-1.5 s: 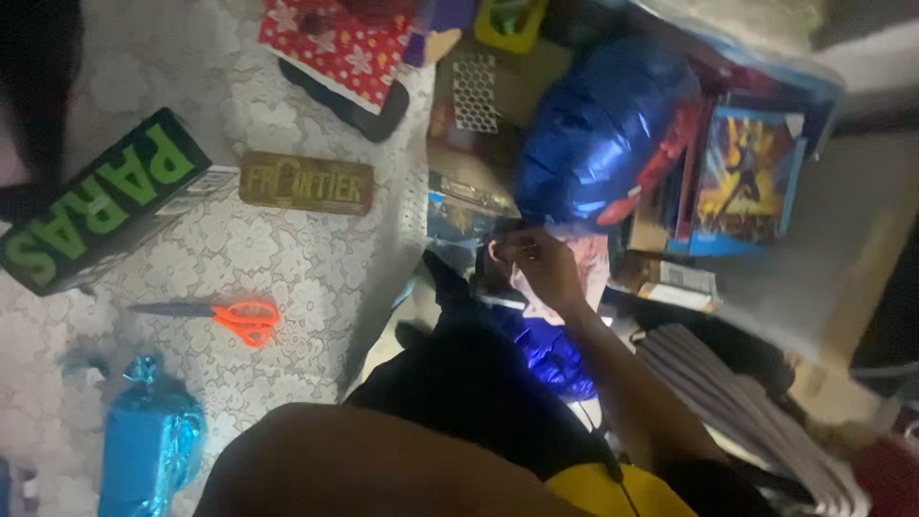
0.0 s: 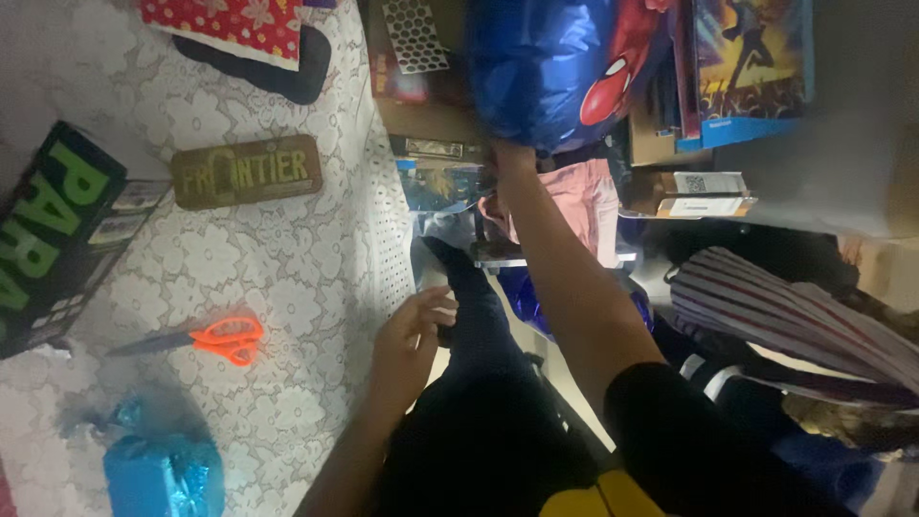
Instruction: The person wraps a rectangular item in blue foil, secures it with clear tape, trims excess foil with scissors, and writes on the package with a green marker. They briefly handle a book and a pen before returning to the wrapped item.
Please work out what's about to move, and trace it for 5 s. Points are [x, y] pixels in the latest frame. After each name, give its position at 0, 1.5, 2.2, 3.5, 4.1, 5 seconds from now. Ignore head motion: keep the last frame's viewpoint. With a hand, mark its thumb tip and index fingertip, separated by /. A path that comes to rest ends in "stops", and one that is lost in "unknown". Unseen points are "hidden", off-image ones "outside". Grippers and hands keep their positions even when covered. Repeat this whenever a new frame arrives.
brown paper-covered notebook: [448, 79] [448, 113] [471, 113] [496, 91] [447, 22] [447, 22]
notebook with dancer cover: [752, 60] [752, 60] [752, 60] [752, 60] [752, 60] outside
Spider-Man foil balloon: [563, 65] [629, 36] [578, 75] [616, 14] stops
left hand: [429, 325]/[444, 291] [429, 167]/[418, 140] [466, 149]/[474, 162] [412, 188]/[428, 181] [438, 182]/[433, 156] [506, 208]/[516, 169]
right hand: [479, 131]/[483, 124] [488, 139]/[488, 127] [497, 180]/[503, 156] [567, 168]/[565, 149] [519, 174]/[517, 169] [690, 70]/[682, 74]

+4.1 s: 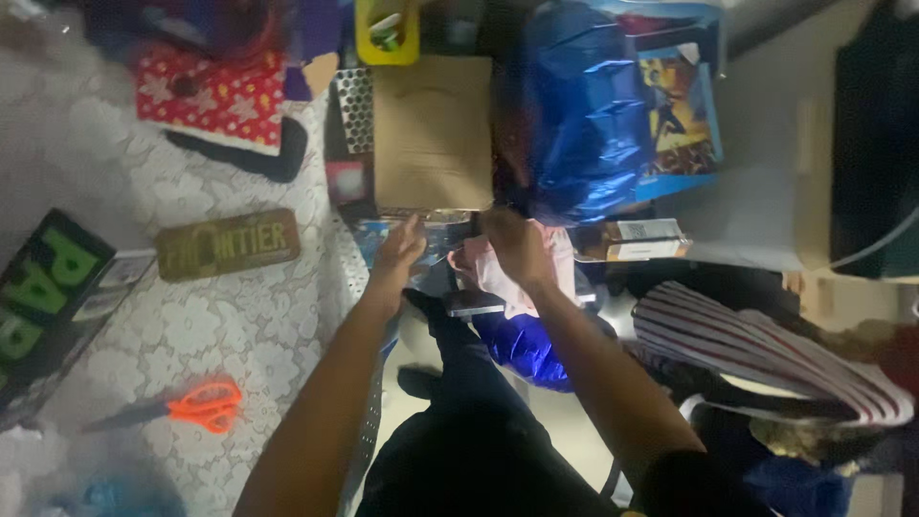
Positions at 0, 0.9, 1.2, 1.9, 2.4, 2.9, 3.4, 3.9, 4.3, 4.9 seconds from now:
notebook with dancer cover: [678, 115] [658, 71] [711, 68] [640, 316] hidden outside outside outside outside outside
left hand: [423, 244]/[416, 220] [489, 263]/[494, 227] [496, 238]/[496, 207] [465, 202]/[427, 178] [503, 227]/[476, 155] [499, 269]/[459, 164] [421, 323]/[382, 233] [250, 434]/[208, 396] [255, 450]/[230, 455] [249, 456]/[267, 452]
right hand: [498, 231]/[496, 226] [638, 130]/[632, 134] [639, 146]/[632, 150] [565, 255]/[566, 216] [508, 369]/[545, 304] [586, 425]/[621, 279] [539, 335]/[590, 256] [338, 432]/[293, 430] [300, 461]/[256, 469] [297, 484]/[246, 486]

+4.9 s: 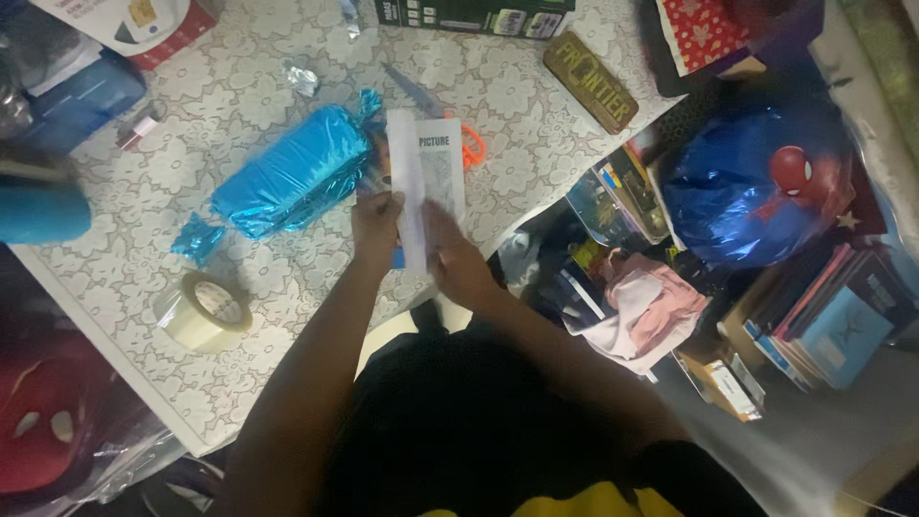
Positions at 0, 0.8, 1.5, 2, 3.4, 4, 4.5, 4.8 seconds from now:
notebook with dancer cover: [424, 184] [445, 184] [436, 184] [428, 186] [429, 187] [412, 181] [502, 150] [642, 162]
left hand: [401, 197]/[405, 210] [414, 208]/[412, 189] [423, 209]/[415, 187] [405, 214]/[404, 184] [414, 207]/[409, 200] [356, 217]/[340, 206] [497, 219]/[492, 193] [617, 218]/[620, 197]
right hand: [433, 249]/[423, 205] [442, 241]/[447, 204] [425, 243]/[443, 198] [488, 192]/[483, 202] [473, 205]/[474, 210] [503, 193]/[516, 187] [545, 198]/[578, 157] [699, 234]/[719, 210]

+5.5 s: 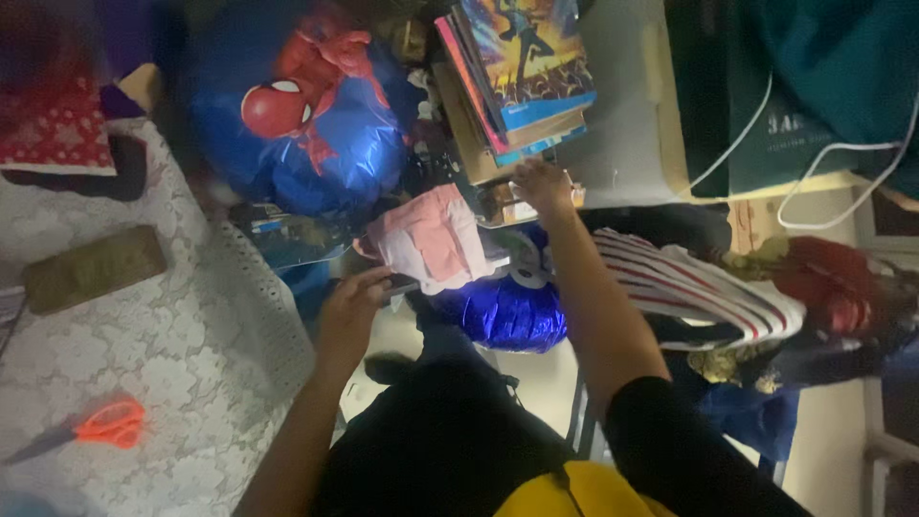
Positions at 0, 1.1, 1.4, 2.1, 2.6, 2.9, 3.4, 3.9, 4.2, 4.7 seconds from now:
notebook with dancer cover: [526, 57] [517, 53] [522, 54] [523, 84] stops
blue notebook with beach cover: [543, 144] [530, 150] [529, 139] [509, 248] [221, 396] [149, 477] [127, 507] [155, 461] [175, 429] [284, 280]
stack of notebooks: [495, 101] [504, 96] [510, 94] [409, 327] stops
left hand: [377, 287]/[386, 270] [467, 190]/[469, 179] [482, 157]/[482, 133] [452, 281]/[452, 232] [236, 461]/[250, 434] outside outside outside outside [238, 400]/[231, 336]
right hand: [514, 173]/[509, 171] [527, 142]/[523, 152] [537, 128]/[528, 134] [532, 355]/[543, 321] [308, 503]/[236, 490] outside outside outside/[231, 501] [257, 509]/[264, 437] [366, 344]/[360, 273]

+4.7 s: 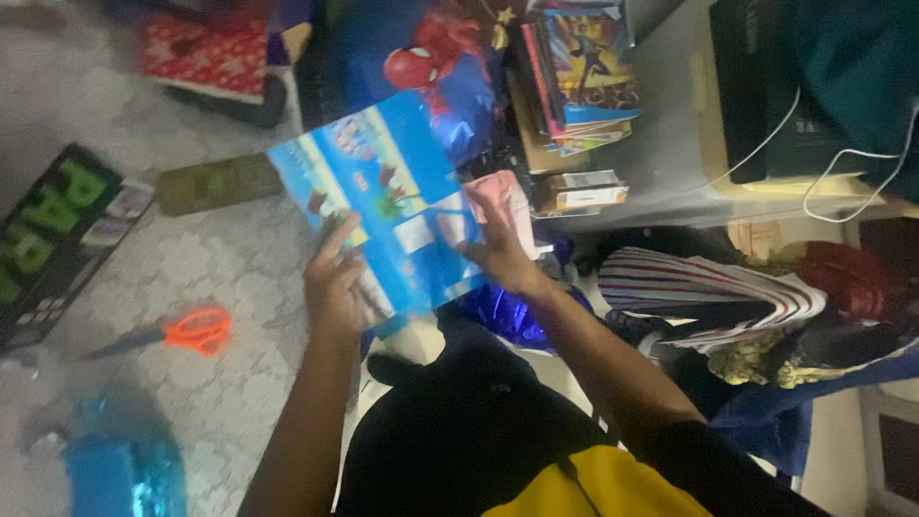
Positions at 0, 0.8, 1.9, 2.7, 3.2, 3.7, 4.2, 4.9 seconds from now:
blue notebook with beach cover: [385, 208] [520, 85] stops
blue foil-wrapped package: [124, 477] [124, 477] outside outside outside outside outside outside
left hand: [363, 261]/[362, 215] [371, 315]/[371, 297] outside [105, 516]/outside [120, 493]/outside [122, 486]/outside [124, 487]/outside [108, 496]/outside
right hand: [460, 247]/[465, 188] [498, 186]/[485, 187] outside [59, 402]/outside outside outside outside outside

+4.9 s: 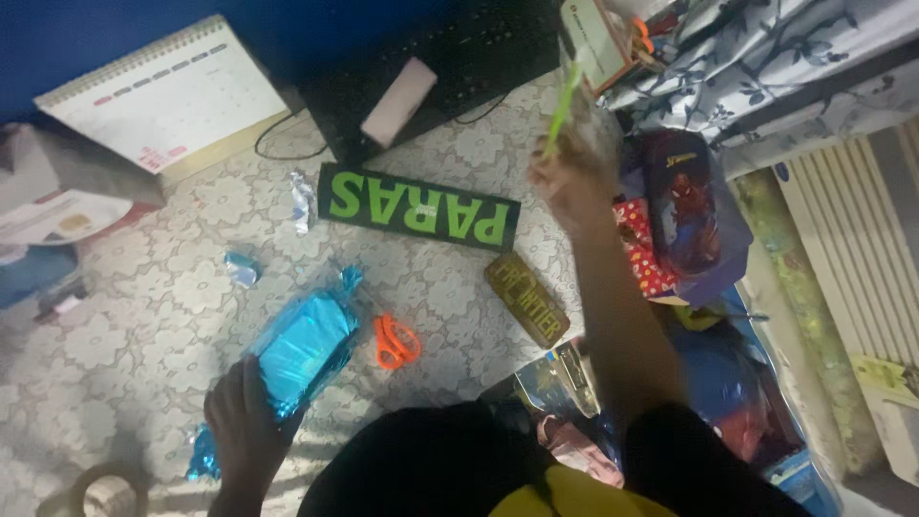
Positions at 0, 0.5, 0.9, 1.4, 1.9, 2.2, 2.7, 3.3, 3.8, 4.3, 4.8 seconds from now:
blue foil-wrapped package: [297, 352] [293, 358] [291, 365] [277, 385] [231, 414] [177, 466] [177, 466] [177, 466] [242, 411] [209, 399] [215, 414]
green and white pen: [564, 103] [497, 197] [464, 248] [332, 348] [265, 384] [172, 501] outside outside [282, 406] [260, 416] [250, 373]
left hand: [303, 403]/[248, 359] [303, 404]/[248, 359] [307, 412]/[248, 363] [299, 426]/[241, 381] [269, 439]/[201, 410] outside/[85, 452] outside outside [281, 446]/[201, 426] [275, 430]/[228, 416] [283, 431]/[206, 428]
right hand: [549, 151]/[549, 136] [477, 218]/[469, 208] [446, 267]/[438, 243] [318, 375]/[345, 272] [242, 401]/[251, 375] outside/[150, 509] outside outside [255, 414]/[250, 403] [264, 426]/[220, 424] [235, 381]/[216, 360]

